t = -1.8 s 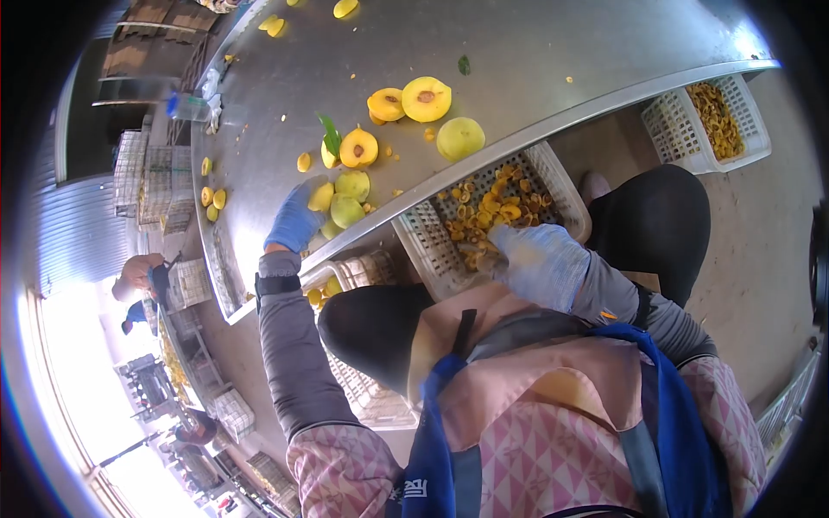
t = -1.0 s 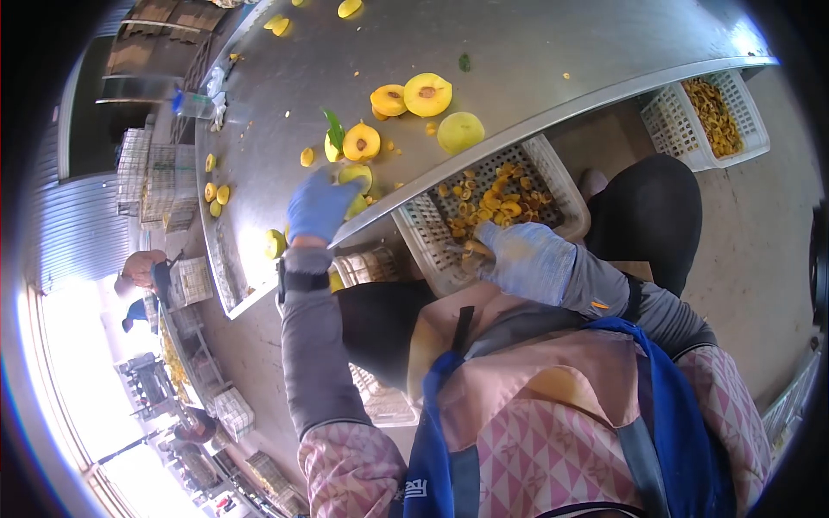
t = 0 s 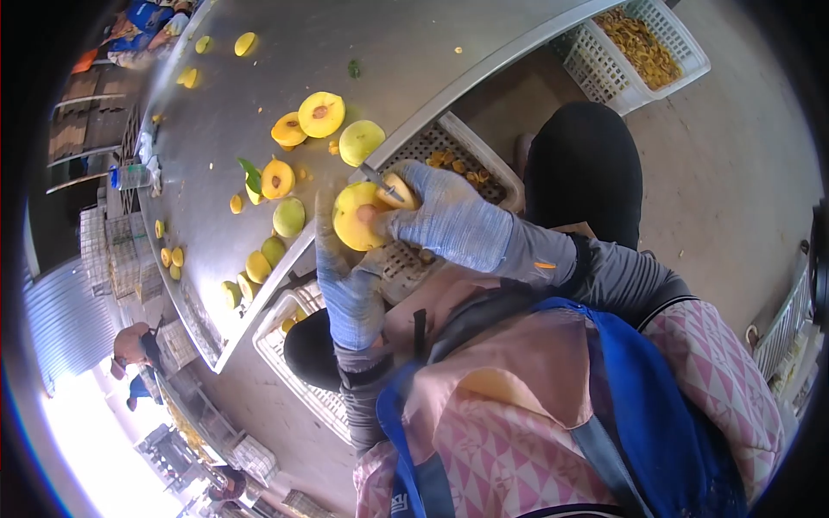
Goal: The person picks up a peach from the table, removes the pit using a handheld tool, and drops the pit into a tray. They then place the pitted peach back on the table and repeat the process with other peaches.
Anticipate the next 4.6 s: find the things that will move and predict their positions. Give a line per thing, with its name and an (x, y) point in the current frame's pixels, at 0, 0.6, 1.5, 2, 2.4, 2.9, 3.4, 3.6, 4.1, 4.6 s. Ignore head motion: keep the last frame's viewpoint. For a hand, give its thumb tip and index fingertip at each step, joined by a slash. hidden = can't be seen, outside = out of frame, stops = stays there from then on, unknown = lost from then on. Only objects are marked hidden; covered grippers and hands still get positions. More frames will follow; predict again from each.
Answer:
wooden-handled pitting tool: (395, 193) (379, 240) (376, 256) (380, 225) (387, 240) (391, 250) stops
yellow-green peach half: (361, 216) (345, 240) (354, 231) (361, 231) (367, 239) (371, 246) (373, 240) stops
left hand: (367, 237)/(317, 189) (301, 235)/(325, 211) (334, 223)/(341, 208) (328, 234)/(334, 210) (326, 229)/(354, 214) (374, 228)/(371, 219) (372, 226)/(361, 217) (359, 219)/(363, 216) (343, 223)/(364, 206) (367, 242)/(365, 214)
right hand: (373, 222)/(377, 192) (383, 264)/(392, 227) (382, 276)/(391, 245) (377, 255)/(386, 227) (390, 265)/(402, 235) (392, 274)/(401, 244) (388, 274)/(398, 255) (385, 272)/(396, 258) (377, 263)/(386, 264) (387, 265)/(397, 290)

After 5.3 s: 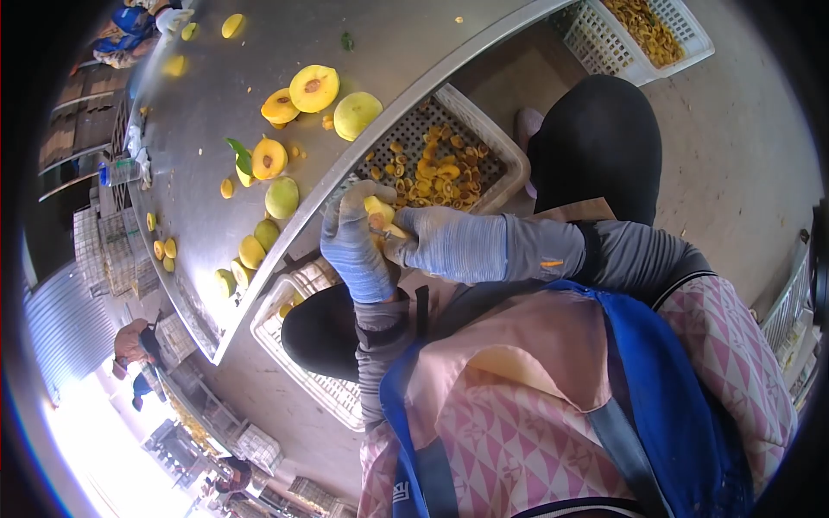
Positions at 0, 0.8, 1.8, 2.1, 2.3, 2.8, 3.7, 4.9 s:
wooden-handled pitting tool: (394, 231) (398, 226) (404, 220) (393, 217) (372, 216) (371, 214) (383, 250) (400, 201)
yellow-green peach half: (267, 234) (267, 234) (267, 234) (248, 218) (266, 231) (346, 223) (365, 240) hidden
left hand: (354, 198)/(370, 186) (259, 346)/(254, 343) (260, 233)/(247, 221) (265, 225)/(248, 208) (239, 246)/(256, 201) (291, 226)/(330, 187) (326, 229)/(350, 218) (246, 333)/(239, 326)
right hand: (386, 256)/(391, 251) (413, 244)/(412, 217) (416, 237)/(424, 213) (402, 238)/(410, 206) (379, 240)/(383, 203) (373, 243)/(386, 211) (380, 269)/(388, 262) (396, 213)/(412, 199)

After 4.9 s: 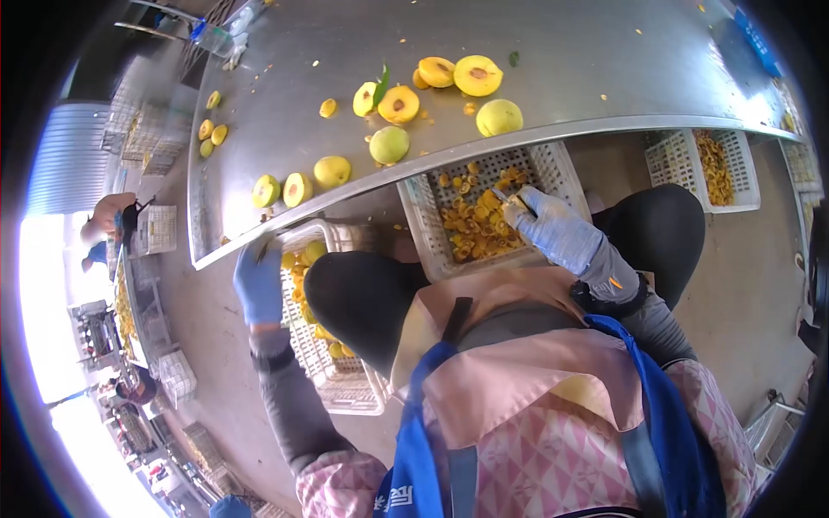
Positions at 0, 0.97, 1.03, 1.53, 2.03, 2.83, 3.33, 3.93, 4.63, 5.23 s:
wooden-handled pitting tool: (512, 203) (503, 204) (505, 203) (521, 174) (537, 176) (555, 170) (537, 170) (538, 178) (536, 188) (542, 178)
green-skinned peach half: (389, 145) (410, 139) (410, 138) (451, 150) (417, 131) (441, 139) stops
large yellow peach half: (477, 75) (477, 75) (477, 75) (477, 75) (477, 75) (484, 85) (493, 157) (512, 165) (516, 175) (485, 169)
left hand: (275, 246)/(269, 236) (408, 145)/(399, 124) (411, 141)/(402, 123) (425, 138)/(438, 129) (412, 134)/(409, 119) (475, 98)/(481, 65) (475, 130)/(476, 111) (506, 147)/(500, 126) (499, 151)/(500, 134) (453, 147)/(481, 138)
right hand: (507, 211)/(518, 208) (507, 221)/(511, 201) (509, 221)/(512, 200) (522, 197)/(521, 175) (530, 195)/(532, 175) (554, 183)/(548, 171) (540, 185)/(539, 174) (535, 197)/(543, 187) (531, 205)/(543, 194) (537, 198)/(530, 193)

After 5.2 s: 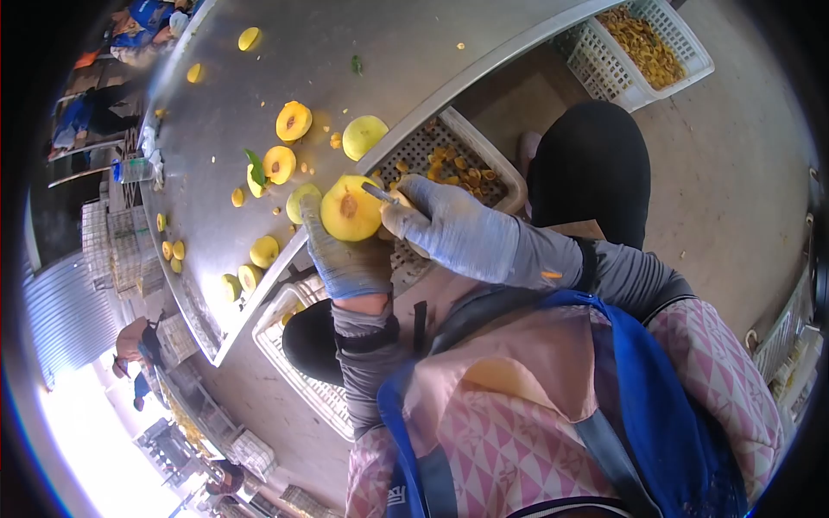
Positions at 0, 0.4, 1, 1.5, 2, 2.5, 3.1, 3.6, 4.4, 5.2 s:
wooden-handled pitting tool: (391, 198) (387, 213) (388, 211) (392, 230) (396, 229) (395, 240) (397, 242) (399, 243) (394, 242) (395, 217)
large yellow peach half: (351, 208) (350, 208) (359, 223) (360, 232) (371, 224) (370, 231) (372, 230) (380, 230) (372, 230) (349, 231)
left hand: (309, 211)/(334, 181) (297, 205)/(343, 179) (307, 220)/(339, 181) (325, 224)/(328, 192) (344, 216)/(342, 189) (335, 223)/(351, 193) (332, 231)/(348, 195) (324, 214)/(376, 190) (326, 206)/(371, 194) (308, 215)/(337, 195)
right hand: (383, 229)/(394, 214) (381, 229)/(386, 216) (386, 232)/(398, 204) (385, 254)/(395, 231) (389, 257)/(405, 233) (390, 268)/(403, 248) (386, 267)/(389, 258) (390, 270)/(394, 256) (388, 266)/(395, 260) (402, 242)/(415, 215)

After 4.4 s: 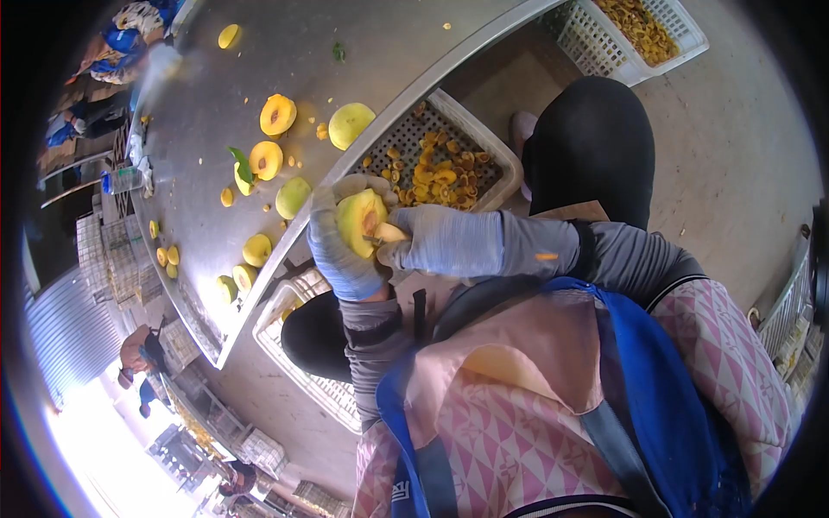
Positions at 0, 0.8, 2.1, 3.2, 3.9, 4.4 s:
wooden-handled pitting tool: (386, 232) (385, 206) (396, 228) (400, 183) (393, 194) (377, 198)
large yellow peach half: (361, 221) (340, 223) (374, 227) hidden hidden hidden
orange-fleshed peach half: (277, 114) (277, 114) (277, 114) (277, 114) (277, 114) (250, 176)
left hand: (312, 200)/(358, 184) (295, 211)/(323, 187) (380, 226)/(372, 212) (339, 139)/(343, 101) (278, 113)/(263, 104) (254, 170)/(247, 159)
right hand: (381, 258)/(388, 250) (394, 232)/(406, 202) (409, 242)/(411, 219) (404, 206)/(421, 179) (402, 222)/(407, 187) (377, 223)/(390, 192)

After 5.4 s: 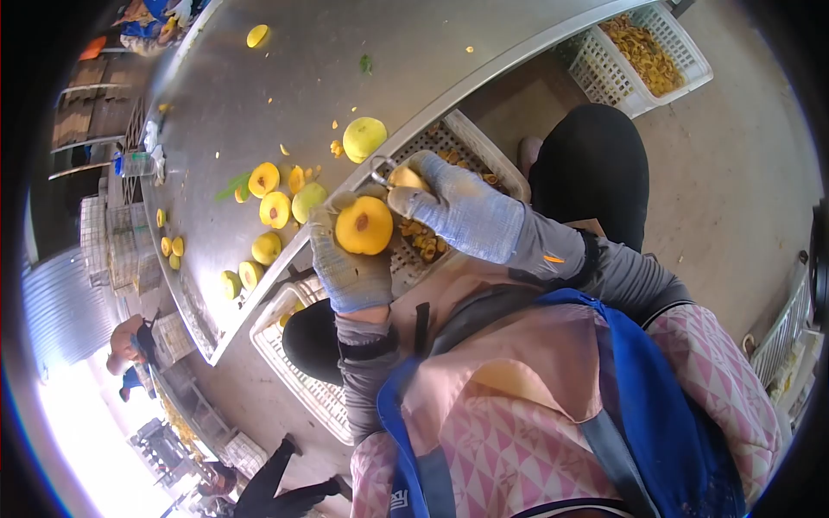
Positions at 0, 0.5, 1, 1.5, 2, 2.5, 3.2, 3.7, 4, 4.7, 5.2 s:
wooden-handled pitting tool: (400, 176) (386, 216) (389, 220) (396, 232) (398, 236) (397, 238) (400, 230) (393, 238) (387, 244) (383, 246) (391, 242)
orange-fleshed peach half: (364, 225) (357, 219) (366, 216) (374, 228) (377, 222) (380, 220) (380, 214) (385, 217) (374, 222) (309, 284) hidden
left hand: (322, 212)/(352, 189) (335, 208)/(340, 186) (337, 218)/(351, 189) (321, 201)/(377, 193) (331, 202)/(368, 194) (350, 205)/(365, 195) (367, 206)/(360, 196) (355, 211)/(364, 196) (351, 213)/(352, 198) (257, 281)/(275, 260) (287, 304)/(278, 294)
right hand: (397, 208)/(404, 187) (389, 234)/(399, 217) (390, 242)/(410, 223) (400, 256)/(415, 232) (399, 258)/(411, 241) (390, 251)/(396, 258) (405, 247)/(411, 232) (393, 249)/(401, 254) (384, 249)/(388, 257) (384, 248)/(387, 260) (402, 258)/(405, 237)

